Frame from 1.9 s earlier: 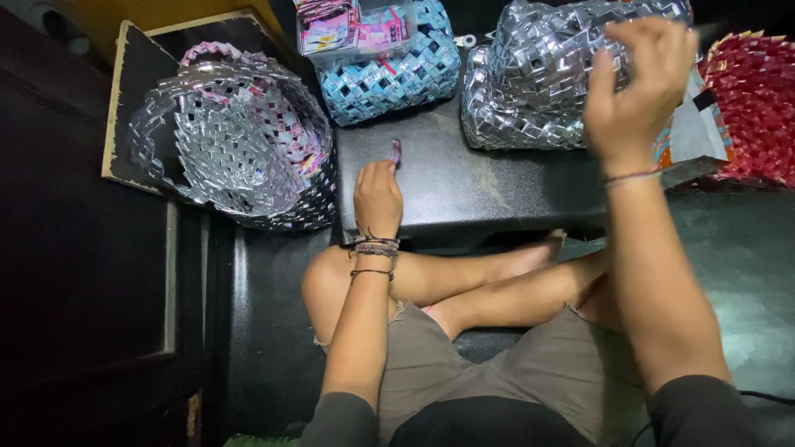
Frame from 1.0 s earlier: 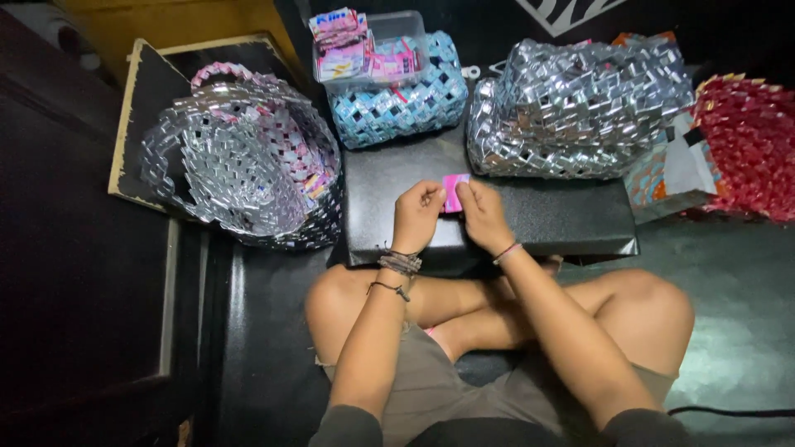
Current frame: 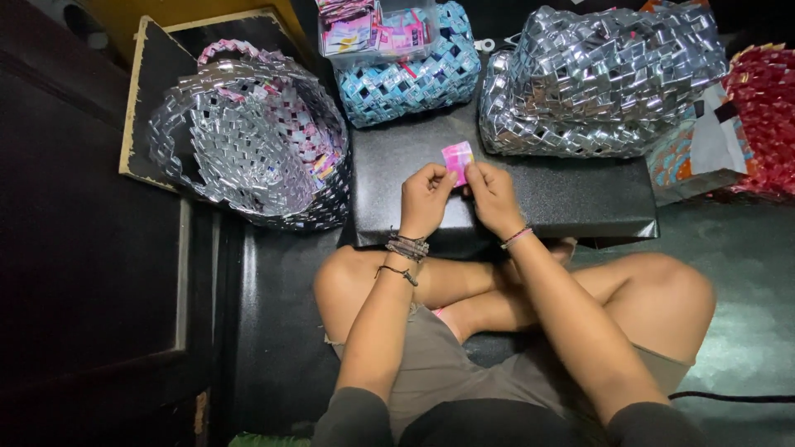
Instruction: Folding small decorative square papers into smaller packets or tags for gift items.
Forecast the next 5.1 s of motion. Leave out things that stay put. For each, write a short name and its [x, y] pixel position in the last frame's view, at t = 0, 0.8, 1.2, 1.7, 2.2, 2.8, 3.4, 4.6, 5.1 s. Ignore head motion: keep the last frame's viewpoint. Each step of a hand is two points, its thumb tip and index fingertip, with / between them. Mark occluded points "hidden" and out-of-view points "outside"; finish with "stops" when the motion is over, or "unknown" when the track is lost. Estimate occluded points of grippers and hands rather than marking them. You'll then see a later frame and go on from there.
pink and purple wrapper square with silver lining: [457, 161] [451, 167] [451, 167] [448, 170] [448, 171] [455, 173] [453, 183] [428, 169] [509, 182]
bright pink wrapper square: hidden hidden [447, 163] [447, 165] [448, 168] [457, 173] [457, 187] [450, 164] [450, 164]
left hand: [455, 172]/[454, 178] [448, 179]/[449, 183] [445, 179]/[451, 174] [440, 173]/[442, 176] [447, 176]/[434, 175] [453, 180]/[444, 183] [443, 173]/[442, 180] [423, 171]/[423, 175] [502, 175]/[502, 174]
right hand: [470, 163]/[465, 188] [458, 177]/[460, 144] [453, 184]/[453, 153] [453, 183]/[465, 151] [457, 181]/[456, 150] [464, 177]/[466, 176] [475, 174]/[474, 175] [473, 182]/[473, 162] [526, 181]/[519, 171]

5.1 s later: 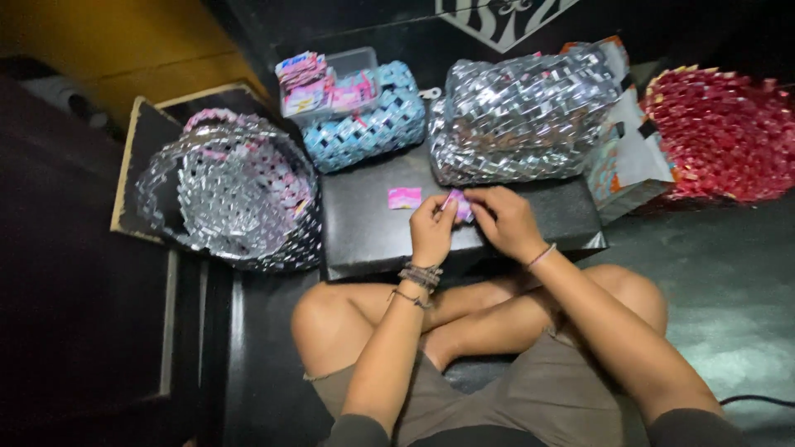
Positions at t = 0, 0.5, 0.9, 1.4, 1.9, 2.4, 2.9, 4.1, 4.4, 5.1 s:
left hand: [454, 200]/[456, 199] [460, 204]/[463, 202] [458, 205]/[461, 203] [459, 206]/[462, 205] [445, 200]/[452, 215] stops
right hand: [473, 204]/[464, 195] [483, 212]/[481, 193] [479, 216]/[473, 198] [472, 213]/[472, 202] [467, 192]/[471, 218] [465, 204]/[455, 190] [461, 209]/[452, 197] [471, 197]/[465, 207] [464, 203]/[459, 192] [461, 208]/[463, 214]

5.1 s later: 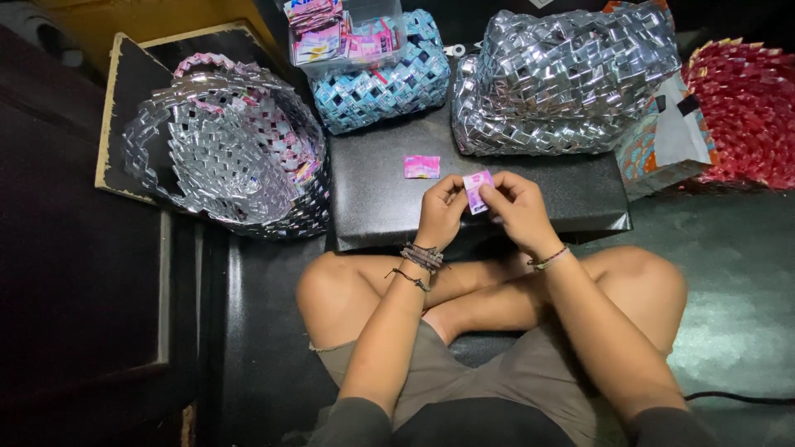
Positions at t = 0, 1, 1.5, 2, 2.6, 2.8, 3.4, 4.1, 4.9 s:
pink and purple wrapper square with silver lining: [478, 191] [468, 185] [482, 182] [484, 211] [502, 224] [485, 221] [482, 216] [481, 217] [513, 209]
left hand: [470, 187]/[475, 190] [477, 195]/[484, 187] [461, 190]/[459, 177] [473, 201]/[479, 195] [499, 224]/[499, 225] [474, 213]/[482, 207] [469, 214]/[477, 223] [474, 202]/[481, 217] [499, 203]/[507, 216]
right hand: [481, 186]/[482, 192] [470, 210]/[466, 201] [501, 192]/[489, 199] [478, 233]/[490, 209] [509, 219]/[508, 215] [494, 227]/[493, 225] [500, 212]/[490, 219] [497, 207]/[494, 190] [521, 198]/[515, 195]

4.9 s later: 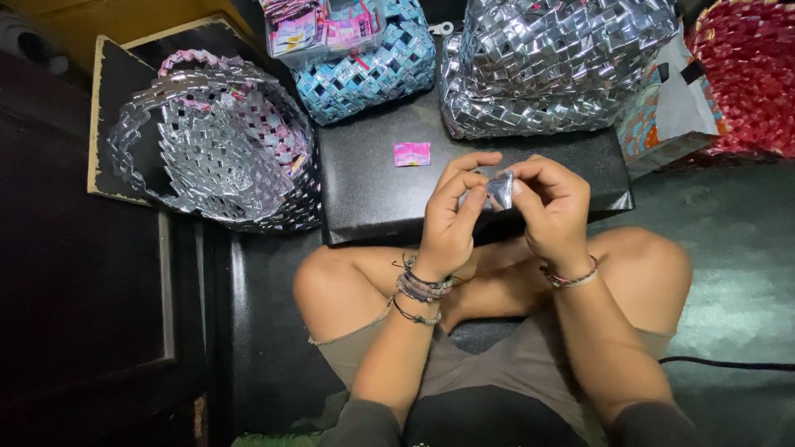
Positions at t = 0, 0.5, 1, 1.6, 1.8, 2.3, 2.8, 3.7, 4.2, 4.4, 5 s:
pink and purple wrapper square with silver lining: [499, 191] [512, 201] [480, 208] [486, 189] [494, 173] [490, 190] [473, 194] [479, 191] [470, 197] [454, 193] [471, 189]
left hand: [483, 186]/[492, 199] [494, 197]/[500, 205] [472, 191]/[481, 211] [463, 170]/[475, 180] [486, 192]/[475, 196] [484, 192]/[479, 207] [458, 194]/[461, 201] [464, 188]/[467, 198] [461, 194]/[464, 204] [445, 192]/[447, 202] [462, 195]/[465, 202]
right hand: [509, 180]/[503, 177] [513, 187]/[505, 189] [486, 217]/[491, 211] [503, 194]/[498, 202] [509, 183]/[500, 185] [507, 189]/[500, 202] [479, 203]/[486, 212] [496, 189]/[492, 204] [487, 187]/[486, 200] [479, 191]/[477, 194] [474, 201]/[485, 202]

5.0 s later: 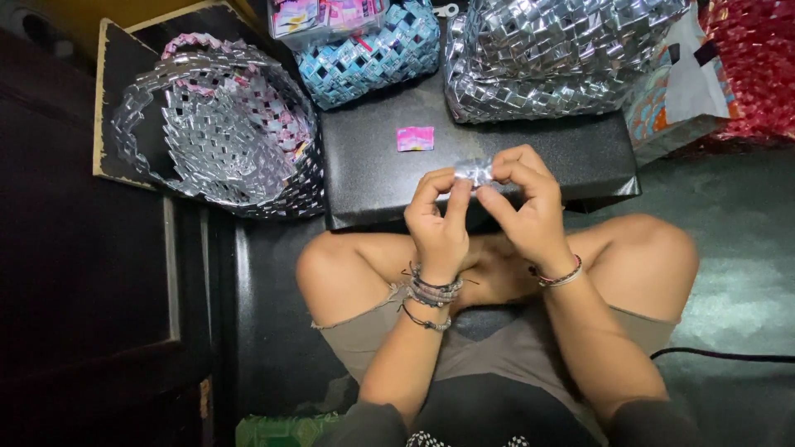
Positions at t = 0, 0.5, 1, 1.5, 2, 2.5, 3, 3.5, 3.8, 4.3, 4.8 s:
pink and purple wrapper square with silver lining: [473, 173] [481, 175] [479, 177] [480, 191] [493, 183] [502, 187] [509, 186] [507, 195] [509, 195] [509, 204] [510, 204]
left hand: [464, 179]/[467, 186] [477, 183]/[477, 193] [464, 176]/[472, 184] [482, 184]/[483, 193] [478, 183]/[482, 191] [496, 183]/[495, 181] [505, 186]/[503, 172] [495, 187]/[505, 177] [491, 187]/[502, 176] [496, 195]/[503, 183] [488, 198]/[495, 188]
right hand: [476, 185]/[488, 186] [500, 177]/[495, 170] [497, 193]/[503, 158] [503, 192]/[493, 156] [490, 190]/[492, 171] [504, 184]/[505, 170] [514, 179]/[521, 169] [515, 185]/[520, 174] [528, 183]/[522, 177] [522, 190]/[515, 182] [531, 194]/[522, 196]

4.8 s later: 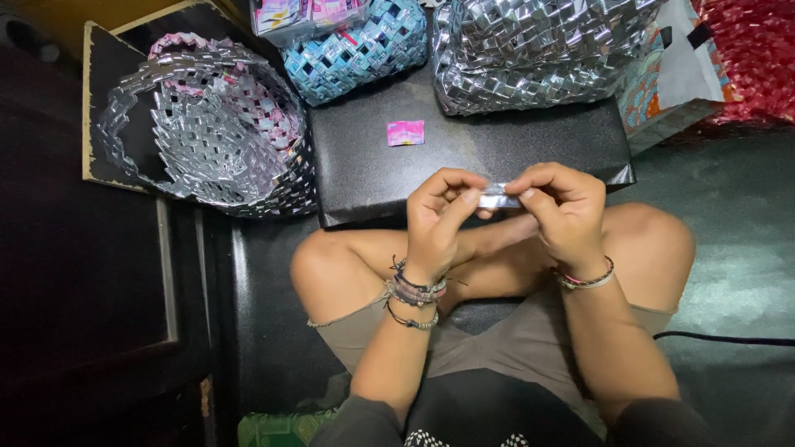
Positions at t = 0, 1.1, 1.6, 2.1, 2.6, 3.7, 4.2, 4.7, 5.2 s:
pink and purple wrapper square with silver lining: [498, 196] [495, 180] [495, 177] [504, 169] [490, 170] [498, 164] [492, 164] [492, 173] [494, 175]
left hand: [476, 191]/[483, 181] [487, 176]/[490, 174] [487, 174]/[489, 172] [496, 164]/[497, 161] [477, 167]/[481, 169] [482, 159]/[483, 157] [478, 163]/[478, 162] [469, 172]/[476, 175] [485, 174]/[485, 172]
right hand: [520, 185]/[511, 188] [498, 168]/[499, 168] [504, 162]/[504, 171] [516, 156]/[511, 172] [492, 159]/[493, 172] [518, 152]/[505, 173] [519, 152]/[502, 178] [518, 151]/[501, 181] [503, 159]/[499, 185]

